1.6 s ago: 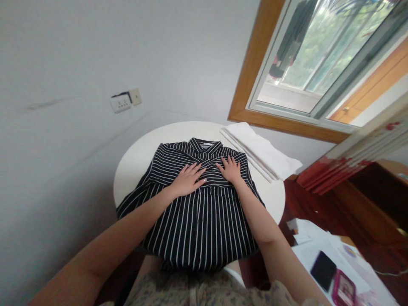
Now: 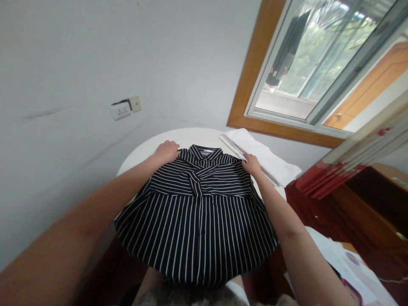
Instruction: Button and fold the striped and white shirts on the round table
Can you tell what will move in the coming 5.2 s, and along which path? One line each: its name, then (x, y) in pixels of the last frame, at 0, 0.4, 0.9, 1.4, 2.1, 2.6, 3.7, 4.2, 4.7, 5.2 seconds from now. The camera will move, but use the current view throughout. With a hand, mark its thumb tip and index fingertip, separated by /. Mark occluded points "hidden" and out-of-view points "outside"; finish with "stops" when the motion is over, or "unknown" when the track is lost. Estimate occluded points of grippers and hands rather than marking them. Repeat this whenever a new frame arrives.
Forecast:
black shirt with white stripes: (199, 212) (198, 213) (197, 215) (200, 203) (199, 214) (199, 213) (199, 212) (199, 214) (197, 207) (198, 200)
left hand: (181, 152)/(179, 149) (177, 153)/(172, 149) (180, 155)/(175, 154) (185, 124)/(182, 123) (160, 173)/(167, 171) (185, 171)/(183, 170) (168, 183)/(174, 183) (165, 150)/(155, 152) (164, 142)/(159, 144) (191, 149)/(191, 144)
right hand: (244, 161)/(244, 155) (228, 157)/(234, 156) (226, 158)/(229, 158) (234, 130)/(235, 130) (231, 182)/(229, 172) (226, 177)/(226, 177) (239, 188)/(234, 188) (242, 161)/(249, 164) (241, 148)/(242, 147) (204, 149)/(204, 146)

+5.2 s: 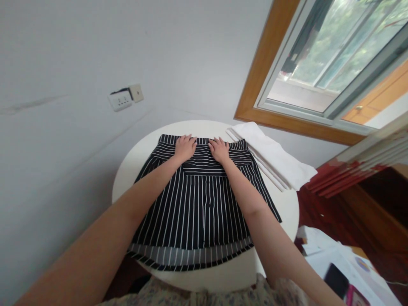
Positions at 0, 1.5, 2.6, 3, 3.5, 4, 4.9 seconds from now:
black shirt with white stripes: (203, 199) (202, 197) (204, 165) (202, 155) (203, 159) (201, 156) (203, 165)
left hand: (196, 144)/(196, 139) (124, 247)/(150, 225) (150, 130)/(150, 132) (160, 130)/(156, 132) (196, 142)/(194, 136) (182, 147)/(177, 141) (164, 153)/(151, 152)
right hand: (210, 145)/(210, 141) (268, 236)/(250, 217) (267, 150)/(265, 153) (249, 145)/(250, 146) (215, 144)/(215, 140) (227, 150)/(231, 145) (251, 165)/(260, 162)

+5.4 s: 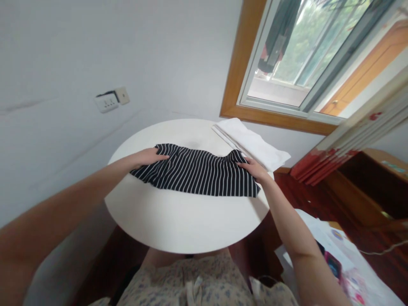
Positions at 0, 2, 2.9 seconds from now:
black shirt with white stripes: (196, 172) (255, 136) (252, 142)
left hand: (170, 156)/(164, 158) (248, 138)/(251, 138) (188, 171)/(184, 159)

